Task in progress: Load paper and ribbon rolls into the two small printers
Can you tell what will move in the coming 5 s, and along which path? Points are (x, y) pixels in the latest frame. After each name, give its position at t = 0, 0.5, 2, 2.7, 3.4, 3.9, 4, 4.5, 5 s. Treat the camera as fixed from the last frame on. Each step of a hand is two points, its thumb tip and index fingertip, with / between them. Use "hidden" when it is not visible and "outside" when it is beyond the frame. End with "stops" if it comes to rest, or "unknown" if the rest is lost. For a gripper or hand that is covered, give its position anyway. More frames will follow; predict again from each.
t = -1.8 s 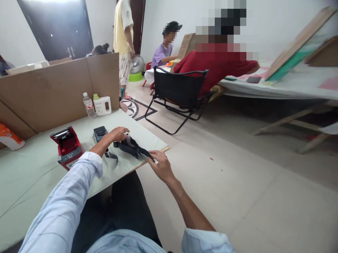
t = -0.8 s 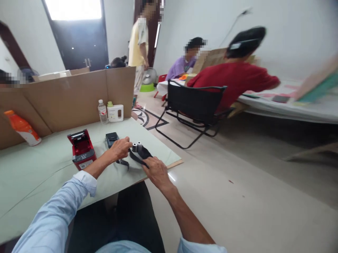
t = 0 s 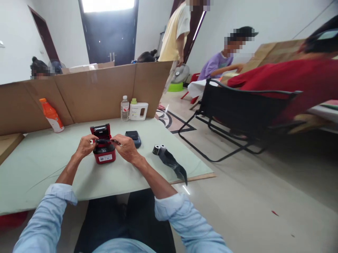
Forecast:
red and black printer: (104, 148) (104, 148) (102, 148) (103, 147) (104, 147) (103, 147) (97, 146) (78, 149) (78, 150)
roll with black ribbon tail: (99, 142) (102, 146) (102, 150) hidden hidden hidden hidden hidden hidden
left hand: (96, 143)/(98, 140) (100, 145)/(102, 144) (98, 153)/(94, 134) (101, 158)/(97, 145) (103, 160)/(96, 143) (103, 160)/(92, 143) (97, 159)/(85, 142) (80, 160)/(65, 147) (98, 169)/(98, 164)
right hand: (112, 142)/(108, 143) (110, 142)/(106, 143) (108, 153)/(102, 152) (108, 158)/(108, 141) (108, 160)/(112, 142) (107, 161)/(110, 146) (101, 160)/(105, 144) (85, 162)/(87, 148) (107, 161)/(105, 159)

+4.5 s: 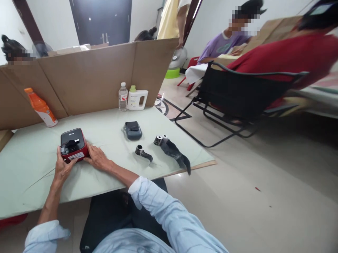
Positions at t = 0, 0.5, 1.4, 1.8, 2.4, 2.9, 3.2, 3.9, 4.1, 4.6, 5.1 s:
small dark gray printer: (133, 130) (133, 130) (119, 129) (109, 142) stops
left hand: (77, 157)/(59, 144) (98, 165)/(97, 160) (117, 140)/(116, 134) (107, 152)/(104, 144) (107, 149)/(103, 139) (101, 144)/(103, 141) (100, 140)/(103, 136) (103, 141)/(102, 133) stops
right hand: (83, 159)/(84, 144) (107, 156)/(105, 154) (121, 135)/(122, 129) (112, 151)/(114, 138) stops

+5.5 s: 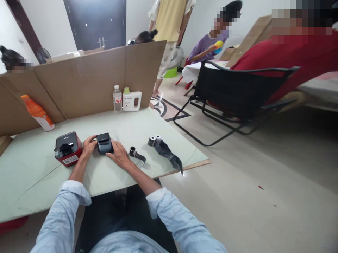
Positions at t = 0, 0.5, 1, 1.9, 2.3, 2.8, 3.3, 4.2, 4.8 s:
small black roll with short tail: (133, 151) (133, 151) (133, 151) (133, 151) (133, 151) (133, 151) (133, 151) (133, 150) (107, 141)
small white roll with gray tail: hidden (104, 140) (104, 140) (101, 136) (108, 135) (131, 134) (136, 141) stops
left hand: (98, 141)/(97, 136) (98, 136)/(99, 133) (101, 143)/(102, 139) (102, 139)/(103, 138) (109, 140)/(107, 141) (128, 135)/(134, 135) (132, 139)/(139, 135) (131, 150)/(138, 148) (105, 143)/(107, 140)
right hand: (107, 153)/(109, 140) (107, 154)/(109, 140) (108, 152)/(109, 140) (104, 134)/(102, 136) (111, 132)/(110, 135) (144, 137)/(141, 139) (149, 152)/(146, 154) (140, 158)/(139, 155) (118, 145)/(113, 145)

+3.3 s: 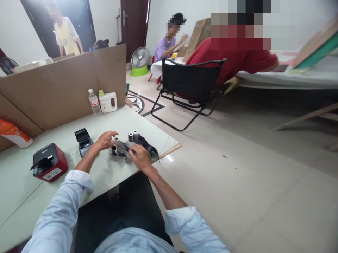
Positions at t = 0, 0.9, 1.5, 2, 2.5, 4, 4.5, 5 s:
small dark gray printer: (84, 144) (84, 144) (84, 144) (84, 144) (84, 144) (84, 144) (82, 151) (81, 152)
small black roll with short tail: (115, 150) (115, 152) (89, 148) (86, 146) (86, 146) (86, 148) (86, 150) hidden
left hand: (113, 142)/(119, 136) (113, 152)/(119, 149) (88, 150)/(90, 147) (83, 148)/(85, 144) (83, 147)/(85, 144) (82, 151)/(89, 146) (78, 147)/(80, 139) (79, 147)/(79, 138)
right hand: (131, 150)/(128, 153) (123, 158)/(122, 156) (100, 150)/(95, 151) (92, 145)/(88, 147) (91, 144)/(86, 146) (90, 146)/(86, 147) (91, 151)/(87, 151) (92, 156)/(86, 154)

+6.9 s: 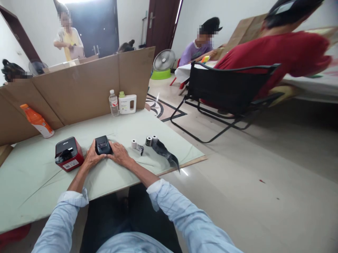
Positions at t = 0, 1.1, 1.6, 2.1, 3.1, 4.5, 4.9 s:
red and black printer: (69, 154) (69, 154) (69, 154) (69, 157) (96, 148) stops
small dark gray printer: (103, 145) (120, 135) stops
left hand: (106, 155)/(96, 139) (124, 143)/(119, 133) (66, 151)/(50, 144) (74, 168)/(69, 160) (100, 161)/(92, 150) (93, 161)/(89, 152) (92, 161)/(89, 153)
right hand: (107, 155)/(108, 142) (127, 142)/(127, 137) (93, 157)/(93, 143) (78, 169)/(75, 155) unknown

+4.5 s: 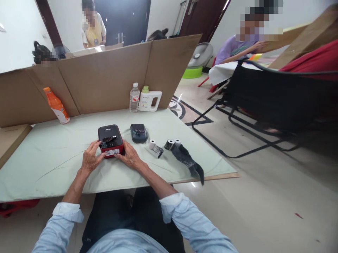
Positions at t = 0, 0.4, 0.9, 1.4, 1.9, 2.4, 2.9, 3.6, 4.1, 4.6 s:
roll with black ribbon tail: hidden hidden hidden hidden hidden (108, 142) (106, 137) (106, 127) (136, 116) (187, 121)
left hand: (106, 152)/(103, 142) (105, 152)/(102, 143) (104, 151)/(102, 143) (104, 152)/(102, 143) (104, 152)/(103, 144) (101, 145)/(103, 137) (103, 138)/(106, 137) unknown
right hand: (114, 154)/(118, 138) (114, 153)/(118, 137) (114, 152)/(119, 134) (114, 151)/(117, 135) (114, 152)/(120, 134) (115, 149)/(116, 134) (109, 137)/(106, 137) (109, 116)/(114, 120) (173, 121)/(173, 123) (218, 145)/(216, 147)

